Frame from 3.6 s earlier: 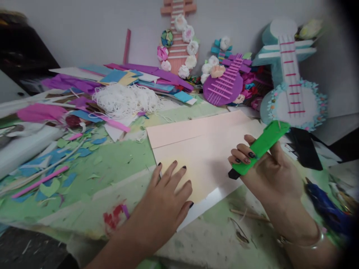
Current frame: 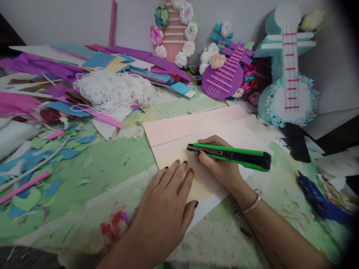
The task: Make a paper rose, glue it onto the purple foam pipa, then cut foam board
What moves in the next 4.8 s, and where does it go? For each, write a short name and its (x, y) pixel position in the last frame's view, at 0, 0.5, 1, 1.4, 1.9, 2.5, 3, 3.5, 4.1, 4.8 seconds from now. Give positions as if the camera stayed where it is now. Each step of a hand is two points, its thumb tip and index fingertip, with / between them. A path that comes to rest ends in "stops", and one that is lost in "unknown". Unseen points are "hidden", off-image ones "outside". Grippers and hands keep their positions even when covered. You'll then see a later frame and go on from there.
green and black utility knife: (230, 155) (229, 156) (228, 158) (227, 159) (227, 160) (228, 162) (228, 162) (228, 162) (227, 164) (229, 165)
left hand: (194, 199)/(195, 174) (195, 197)/(192, 182) (195, 197)/(194, 179) (194, 197)/(192, 180) (195, 196)/(193, 180) (195, 195)/(193, 180) (196, 196)/(193, 180) (195, 197)/(192, 182) (195, 197)/(191, 182) (195, 198)/(193, 179)
right hand: (200, 152)/(200, 146) (200, 154)/(199, 148) (199, 155)/(197, 148) (199, 155)/(197, 149) (198, 156)/(197, 150) (200, 157)/(198, 152) (200, 158)/(198, 152) (201, 159)/(199, 154) (201, 160)/(198, 155) (202, 163)/(200, 156)

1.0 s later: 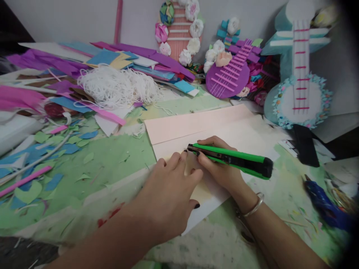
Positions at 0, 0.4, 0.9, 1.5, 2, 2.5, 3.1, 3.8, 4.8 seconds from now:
green and black utility knife: (231, 158) (230, 160) (230, 161) (230, 163) (231, 163) (230, 163) (230, 165) (231, 166) (235, 170)
right hand: (201, 154)/(199, 147) (201, 155)/(199, 149) (200, 156)/(198, 149) (202, 157)/(199, 152) (201, 157)/(199, 152) (202, 159)/(200, 154) (203, 160)/(200, 154) (203, 163)/(201, 156) (205, 165)/(203, 159)

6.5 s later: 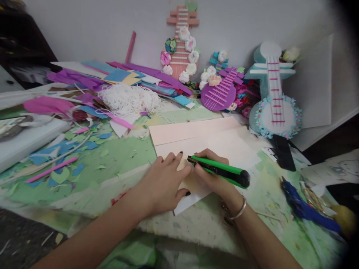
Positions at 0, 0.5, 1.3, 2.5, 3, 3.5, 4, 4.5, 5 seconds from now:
green and black utility knife: (219, 169) (219, 170) (220, 173) (223, 177) (224, 179) (224, 182) (226, 184) (230, 187) (231, 188)
right hand: (197, 165)/(196, 161) (198, 166)/(197, 163) (198, 168)/(197, 165) (200, 172)/(199, 168) (201, 174)/(199, 170) (201, 176)/(200, 171) (203, 177)/(201, 172) (204, 180)/(202, 175) (205, 181)/(204, 177)

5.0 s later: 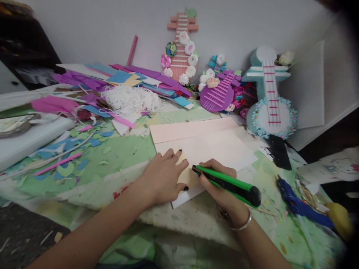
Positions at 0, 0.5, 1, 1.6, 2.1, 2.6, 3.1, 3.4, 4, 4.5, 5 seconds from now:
green and black utility knife: (227, 182) (229, 186) (231, 189) (235, 194) (237, 198) (243, 202) (243, 203) (243, 194) (210, 159) (208, 159) (207, 157)
right hand: (202, 176)/(201, 172) (204, 177)/(202, 174) (206, 179)/(204, 177) (207, 182)/(207, 180) (209, 185)/(208, 183) (211, 187)/(210, 186) (212, 188)/(211, 188) (213, 177)/(212, 171) (193, 153)/(192, 148) (191, 152)/(190, 147) (189, 150)/(190, 146)

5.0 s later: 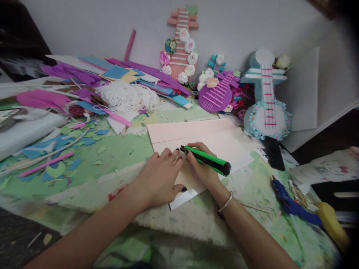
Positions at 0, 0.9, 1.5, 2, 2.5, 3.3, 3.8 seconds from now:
green and black utility knife: (206, 158) (206, 165) (210, 169) (214, 176) (216, 180) (222, 188) (224, 193)
right hand: (188, 151)/(189, 147) (190, 156)/(188, 153) (192, 160)/(191, 156) (195, 166)/(193, 161) (196, 169)/(195, 166) (200, 175)/(199, 171) (201, 178)/(200, 173)

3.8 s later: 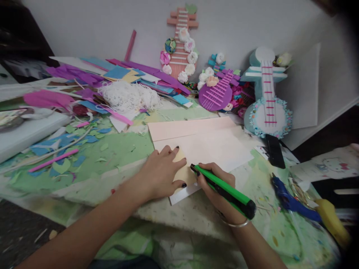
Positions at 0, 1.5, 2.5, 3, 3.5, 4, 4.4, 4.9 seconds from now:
green and black utility knife: (223, 188) (229, 202) (235, 214) (239, 217) (268, 197) (205, 122) (186, 131) (189, 131)
left hand: (182, 181)/(184, 163) (183, 181)/(184, 163) (182, 180)/(185, 162) (183, 181)/(185, 162) (182, 179)/(185, 162) (184, 184)/(184, 161) (186, 188)/(186, 161) (176, 174)/(185, 161)
right hand: (201, 174)/(199, 169) (205, 184)/(203, 178) (210, 191)/(207, 184) (211, 192)/(208, 186) (230, 174)/(231, 165) (190, 123)/(185, 125) (175, 133)/(168, 134) (176, 130)/(170, 132)

